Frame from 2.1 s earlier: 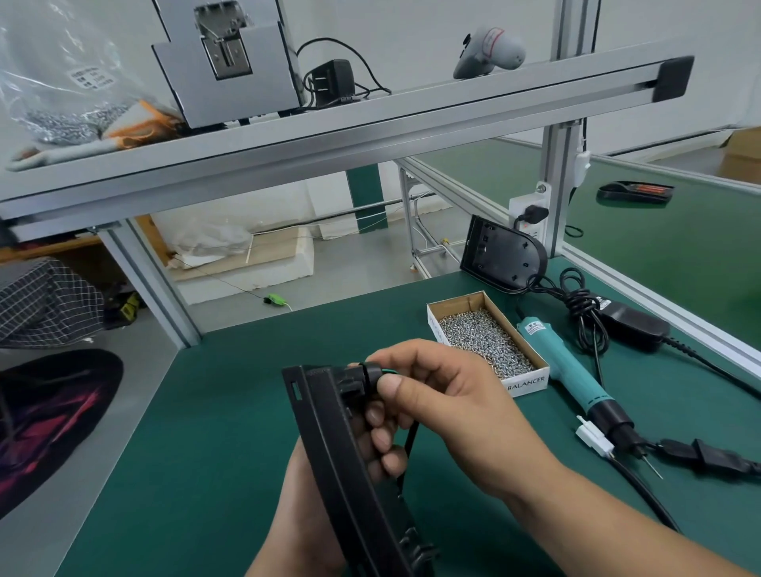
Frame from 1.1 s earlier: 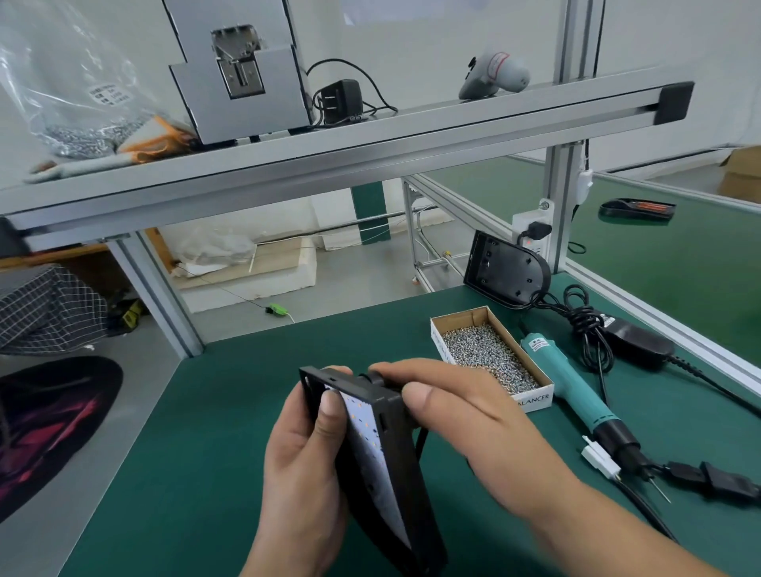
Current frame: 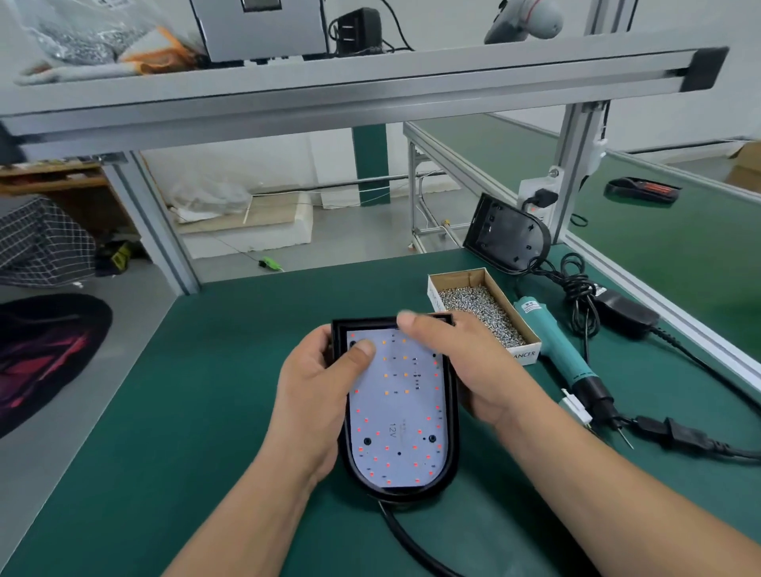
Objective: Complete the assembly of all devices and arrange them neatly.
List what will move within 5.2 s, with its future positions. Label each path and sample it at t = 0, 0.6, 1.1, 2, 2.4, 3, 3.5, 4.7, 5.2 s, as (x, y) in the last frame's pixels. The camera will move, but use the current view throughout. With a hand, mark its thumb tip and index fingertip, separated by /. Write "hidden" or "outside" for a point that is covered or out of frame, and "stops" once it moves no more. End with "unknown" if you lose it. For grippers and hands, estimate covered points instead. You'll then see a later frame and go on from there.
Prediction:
black lamp housing with LED board and cable: (397, 407) (403, 418) (401, 418) (418, 448) (430, 455) (438, 457) stops
teal electric screwdriver: (565, 357) (565, 357) (565, 357) (565, 357) (562, 345) (582, 319) (572, 314) (573, 310) (572, 302)
left hand: (366, 346)/(371, 330) (370, 357)/(372, 348) (365, 372)/(365, 361) (390, 388)/(389, 385) (398, 379)/(385, 351) (483, 323)/(477, 329) (486, 340)/(490, 342) (484, 304)/(481, 316) (416, 341)/(419, 342)
right hand: (399, 317)/(385, 335) (397, 320)/(397, 348) (547, 407)/(583, 397) (451, 335)/(444, 338) (528, 362)/(561, 339) (559, 310)/(555, 325) (550, 310)/(547, 324) (556, 309)/(547, 321) (553, 290)/(541, 284)

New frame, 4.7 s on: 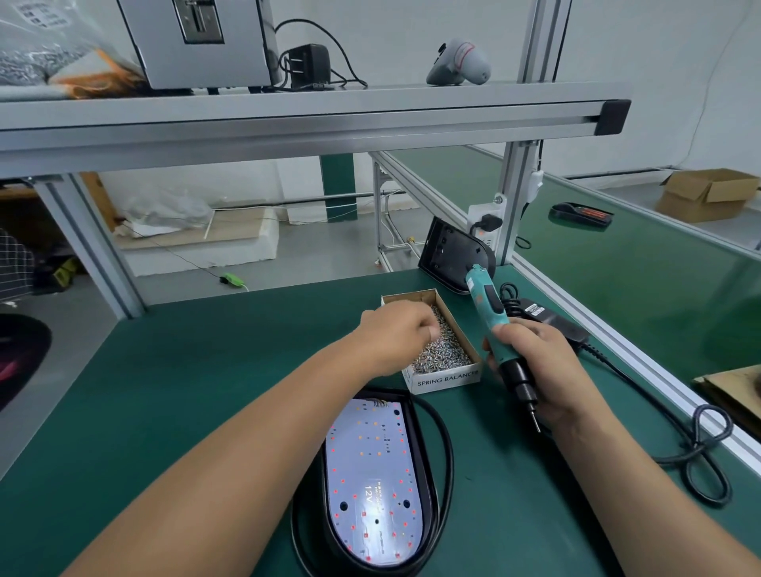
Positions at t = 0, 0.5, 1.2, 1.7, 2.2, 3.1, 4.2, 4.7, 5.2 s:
teal electric screwdriver: (502, 333) (500, 326) (489, 289) (497, 285) (484, 313) (470, 371) (410, 403) (471, 323) (479, 332)
small silver screw: hidden (355, 355) (386, 387) (380, 384) (384, 383) (380, 503) (372, 520) stops
left hand: (430, 326)/(428, 337) (354, 367)/(356, 369) (369, 396)/(378, 405) (364, 393)/(373, 405) (367, 389)/(377, 404) (347, 442)/(349, 438) (353, 436)/(318, 454) (297, 364)/(298, 388) (271, 376)/(278, 365)
right hand: (493, 330)/(486, 342) (488, 313)/(478, 307) (539, 260)/(473, 266) (539, 272)/(472, 270) (532, 288)/(479, 292) (497, 353)/(439, 346) (410, 409)/(370, 389) (479, 292)/(458, 299) (481, 304)/(467, 312)

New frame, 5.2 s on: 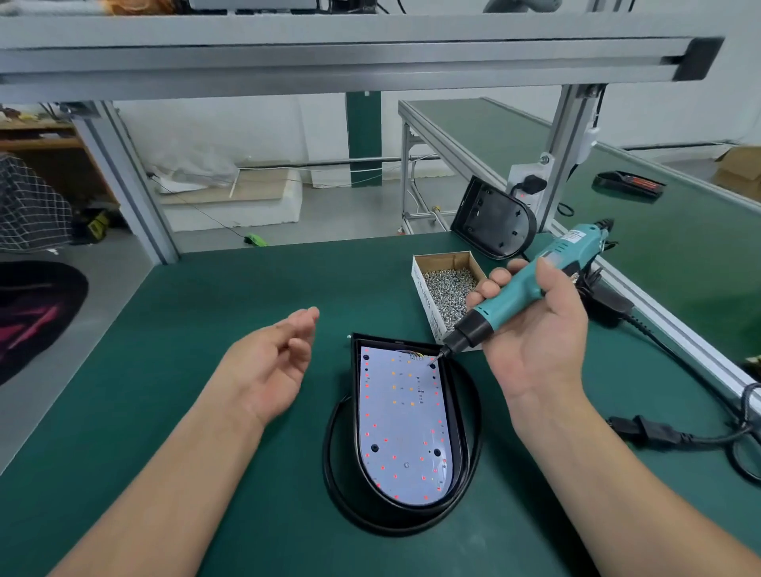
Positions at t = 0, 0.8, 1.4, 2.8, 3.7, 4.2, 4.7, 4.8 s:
teal electric screwdriver: (526, 289) (543, 266) (540, 266) (531, 271) (527, 276) (518, 275) (508, 267) (502, 266)
small silver screw: hidden (414, 347) (412, 353) (415, 357) (436, 368) (434, 374) stops
left hand: (303, 324)/(310, 314) (396, 348)/(407, 349) (413, 368)/(412, 351) (409, 362)/(408, 346) (385, 374)/(382, 372) (383, 373)/(370, 372) stops
right hand: (527, 261)/(510, 270) (581, 237)/(533, 242) (574, 238)/(523, 243) (558, 244)/(512, 250) (531, 258)/(510, 262) (514, 259)/(496, 261) (491, 266)/(475, 265) (481, 265)/(466, 264)

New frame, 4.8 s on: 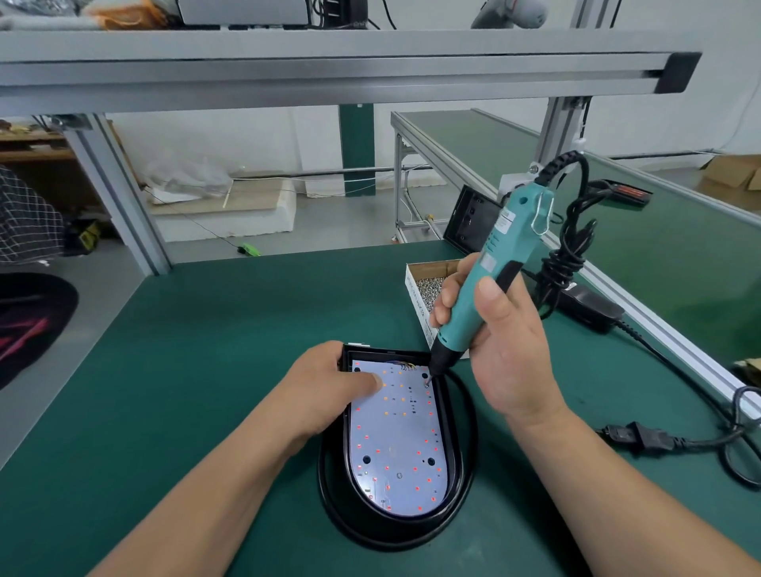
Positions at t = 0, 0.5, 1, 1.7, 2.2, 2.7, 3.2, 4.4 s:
teal electric screwdriver: (493, 274) (503, 267) (510, 289) (503, 292) (525, 280) (541, 271) (543, 270) (510, 287)
small silver screw: hidden hidden hidden hidden (378, 340) (417, 365) (411, 361) (391, 366)
left hand: (376, 384)/(369, 381) (377, 382)/(369, 383) (281, 330)/(286, 316) (294, 321)/(310, 331) (372, 341)/(377, 329) (418, 373)/(416, 357) (406, 369)/(409, 354) (410, 366)/(403, 353)
right hand: (473, 273)/(458, 272) (480, 279)/(461, 265) (525, 261)/(491, 273) (518, 262)/(484, 275) (551, 247)/(509, 256) (570, 239)/(523, 248) (569, 242)/(523, 249) (548, 258)/(499, 265)

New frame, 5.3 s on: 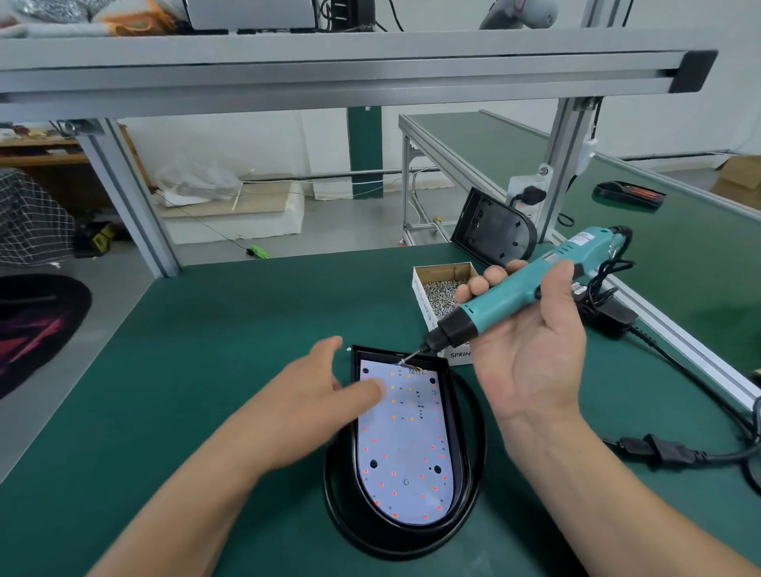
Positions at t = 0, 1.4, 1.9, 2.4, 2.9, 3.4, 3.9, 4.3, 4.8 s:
black lamp housing with LED board and cable: (404, 438) (414, 441) (413, 441) (412, 440) (413, 439) (392, 415) (386, 413) (382, 409) (396, 420)
teal electric screwdriver: (523, 289) (475, 280) (470, 276) (451, 275) (471, 260) (564, 322) (548, 342) (558, 346) (558, 346)
small silver screw: (401, 363) (374, 382) (375, 383) (371, 384) hidden hidden hidden hidden hidden
left hand: (381, 391)/(354, 338) (391, 418)/(390, 365) (392, 417)/(390, 367) (393, 417)/(389, 369) (387, 417)/(387, 373) (367, 387)/(372, 339) (357, 377)/(364, 369) (354, 369)/(369, 334) (380, 366)/(397, 328)
right hand: (554, 262)/(509, 269) (474, 274)/(452, 270) (461, 271)/(441, 270) (424, 286)/(410, 278) (450, 268)/(426, 257) (534, 299)/(542, 301) (539, 348)/(542, 336) (476, 390)/(502, 387) (445, 350)/(437, 356)

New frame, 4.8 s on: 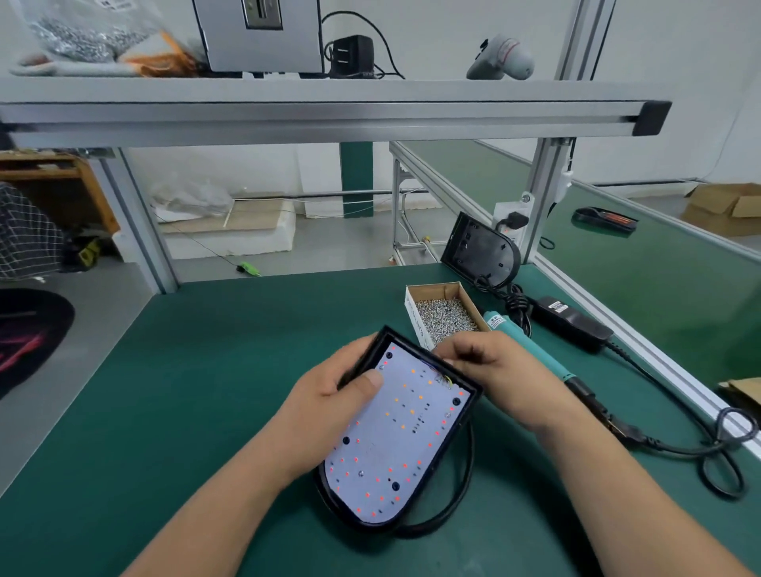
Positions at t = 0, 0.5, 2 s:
black lamp housing with LED board and cable: (392, 431) (362, 378) outside
left hand: (377, 379)/(393, 344) (328, 363)/(344, 335) (341, 348)/(358, 354)
right hand: (437, 364)/(430, 371) (410, 365)/(394, 355) outside

